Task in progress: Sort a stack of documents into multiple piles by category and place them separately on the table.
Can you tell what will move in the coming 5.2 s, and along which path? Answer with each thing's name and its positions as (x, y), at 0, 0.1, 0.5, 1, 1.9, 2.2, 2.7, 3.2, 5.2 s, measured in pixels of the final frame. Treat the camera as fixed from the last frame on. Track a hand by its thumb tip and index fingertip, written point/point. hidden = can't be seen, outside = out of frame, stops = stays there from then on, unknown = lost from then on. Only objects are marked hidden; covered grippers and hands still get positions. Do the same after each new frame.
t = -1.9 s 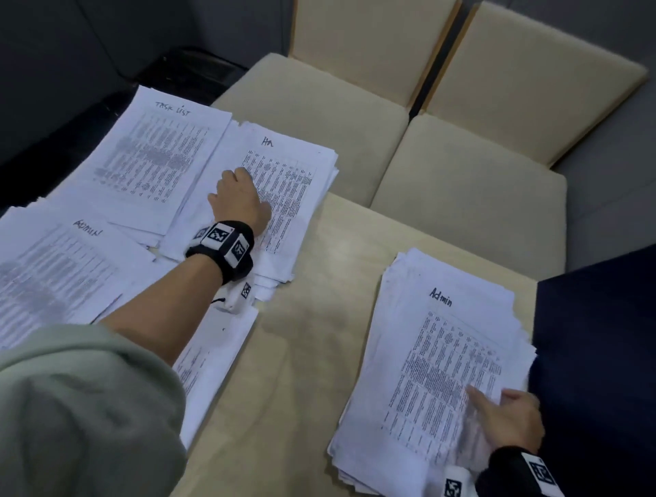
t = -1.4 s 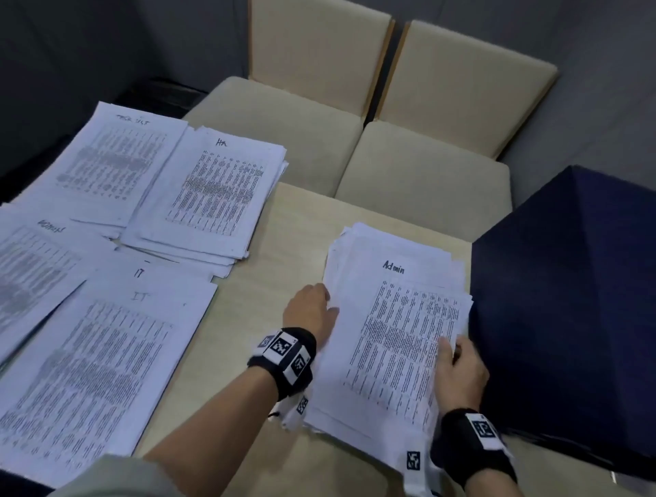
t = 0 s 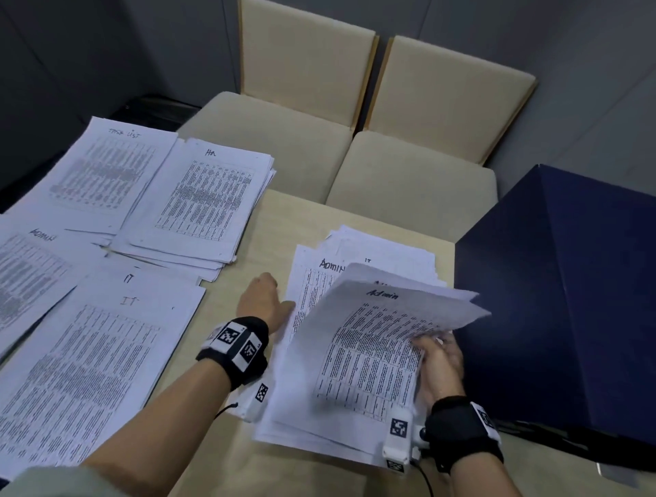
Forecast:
sheets marked Admin: (369, 357) (368, 355) (363, 357) (359, 356) (361, 355) (363, 364) (364, 344) (396, 243) (11, 297)
left hand: (289, 303)/(278, 291) (293, 308)/(281, 308) (301, 276)/(289, 286) (292, 317)/(306, 304) (284, 308)/(280, 289) (300, 305)/(287, 317) (313, 336)/(323, 310) (341, 248)/(326, 237) (31, 193)/(25, 195)
right hand: (410, 344)/(421, 330) (411, 343)/(419, 327) (411, 347)/(417, 342) (400, 340)/(403, 327) (413, 337)/(413, 336) (417, 341)/(418, 341) (412, 322)/(420, 309) (427, 283)/(448, 267) (280, 290)/(277, 295)

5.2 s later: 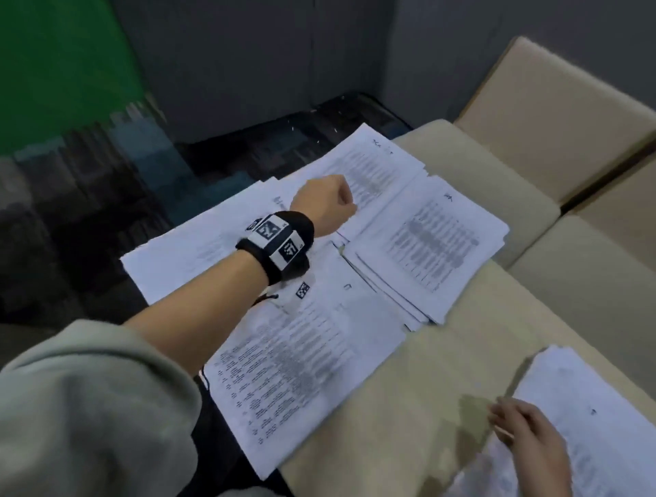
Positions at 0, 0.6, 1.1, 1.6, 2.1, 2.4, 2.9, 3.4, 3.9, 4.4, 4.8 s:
sheets marked IT: (584, 461) (584, 461) outside outside outside outside outside outside outside outside outside
left hand: (353, 204)/(347, 203) (526, 443)/(512, 424) (498, 412)/(488, 417) (503, 419)/(479, 392) (492, 401)/(483, 409) (547, 432)/(526, 427) (481, 410)/(504, 416) (529, 424)/(528, 424) (511, 425)/(528, 428) (515, 423)/(502, 427) (514, 413)/(496, 416)
right hand: (504, 402)/(498, 404) outside outside outside outside outside outside outside outside outside outside

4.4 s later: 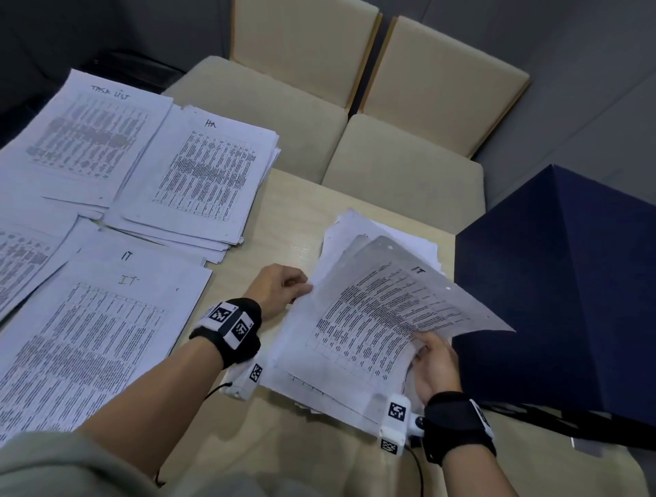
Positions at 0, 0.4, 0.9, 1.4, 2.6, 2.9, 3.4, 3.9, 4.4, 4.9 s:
sheets marked IT: (374, 323) (367, 317) (367, 327) (364, 336) (388, 333) (390, 373) (390, 364) (377, 374) (375, 368) (376, 354)
left hand: (311, 287)/(300, 296) (307, 279)/(293, 290) (300, 284)/(290, 289) (301, 292)/(309, 301) (323, 321)/(349, 313) (345, 298)/(333, 292) (334, 316)/(345, 322) (342, 321)/(318, 309) (324, 296)/(310, 304) (326, 318)/(344, 319)
right hand: (412, 337)/(415, 332) (407, 333)/(406, 324) (407, 338)/(410, 333) (409, 340)/(410, 332) (430, 348)/(433, 336) (446, 381)/(454, 377) (438, 355)/(439, 348) (431, 361)/(436, 354) (434, 346)/(432, 342) (422, 339)/(429, 328)

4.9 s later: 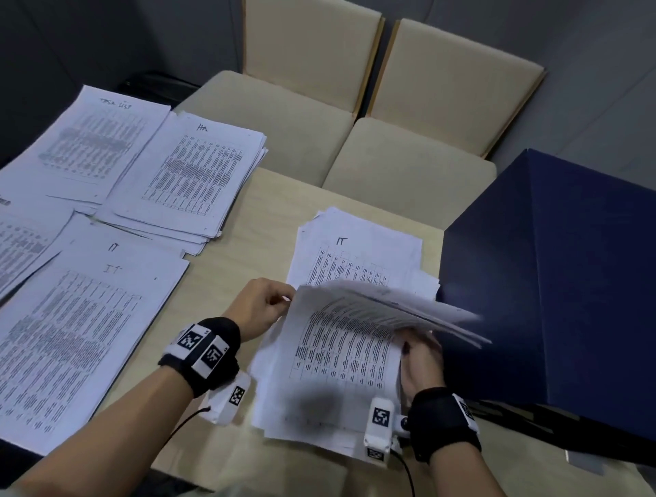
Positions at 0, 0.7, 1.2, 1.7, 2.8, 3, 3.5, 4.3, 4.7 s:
sheets marked IT: (343, 346) (353, 339) (345, 340) (347, 334) (341, 316) (333, 329) (333, 334) (328, 333) (341, 316)
left hand: (287, 307)/(305, 308) (270, 284)/(263, 295) (281, 285)/(283, 297) (273, 266)/(263, 277) (282, 264)/(256, 284) (278, 272)/(276, 284) (273, 278)/(266, 283) (269, 287)/(260, 281) (275, 264)/(256, 283)
right hand: (392, 333)/(398, 321) (396, 329)/(398, 327) (395, 335)/(402, 332) (397, 334)/(405, 333) (388, 324)/(392, 317) (385, 324)/(396, 319) (391, 316)/(390, 306) (386, 308)/(381, 301) (388, 321)/(385, 313)

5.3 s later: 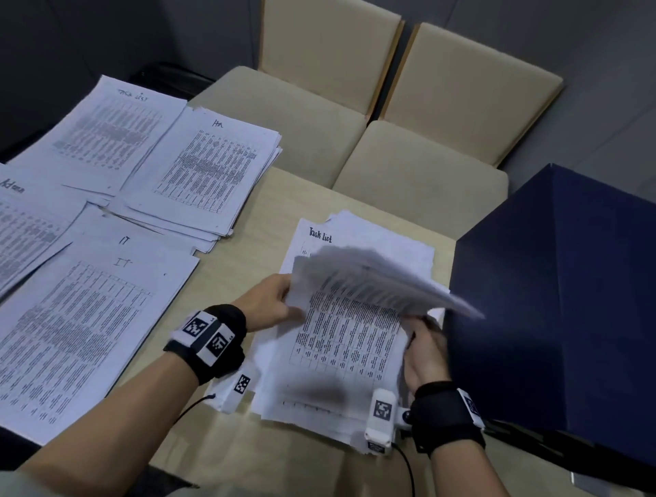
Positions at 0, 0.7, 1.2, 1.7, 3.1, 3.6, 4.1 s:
sheets marked IT: (346, 328) (383, 242) (344, 214) (93, 319) (88, 314) stops
sheets marked Task List: (328, 244) (328, 244) (328, 244) (328, 244) (328, 313) (342, 329) (347, 308)
left hand: (305, 314)/(309, 302) (336, 250)/(334, 241) (267, 234)/(269, 232) (17, 318)/(15, 322) (293, 262)/(279, 279) (295, 265)/(276, 262) (278, 256)/(290, 248)
right hand: (402, 317)/(406, 308) (391, 276)/(399, 264) (360, 251)/(368, 247) (334, 338)/(342, 338) (375, 308)/(392, 332) (395, 342)/(400, 333) (397, 331)/(404, 317)

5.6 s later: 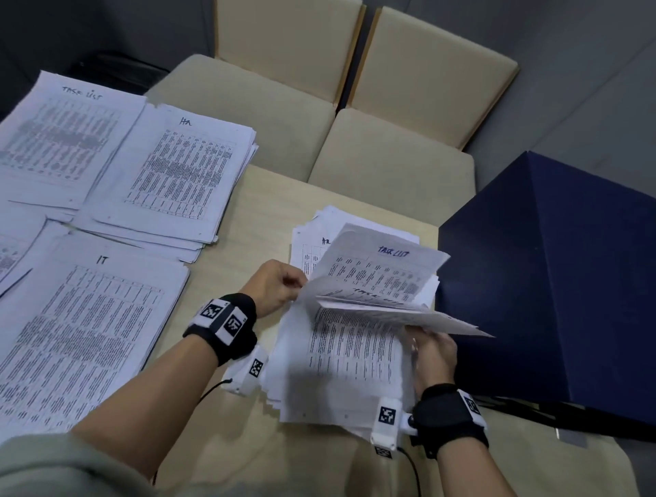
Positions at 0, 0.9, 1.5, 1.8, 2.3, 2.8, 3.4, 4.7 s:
sheets marked Task List: (354, 333) (346, 324) (337, 329) (365, 248) (373, 251) (296, 228) hidden (29, 143)
left hand: (298, 299)/(303, 299) (290, 267)/(300, 259) (286, 286)/(306, 278) (310, 268)/(324, 245) (321, 256)/(312, 249) (224, 290)/(227, 297) unknown
right hand: (402, 327)/(413, 312) (400, 320)/(403, 314) (393, 311)/(388, 307) (407, 273)/(407, 255) (398, 287)/(403, 272) (338, 266)/(338, 260) unknown

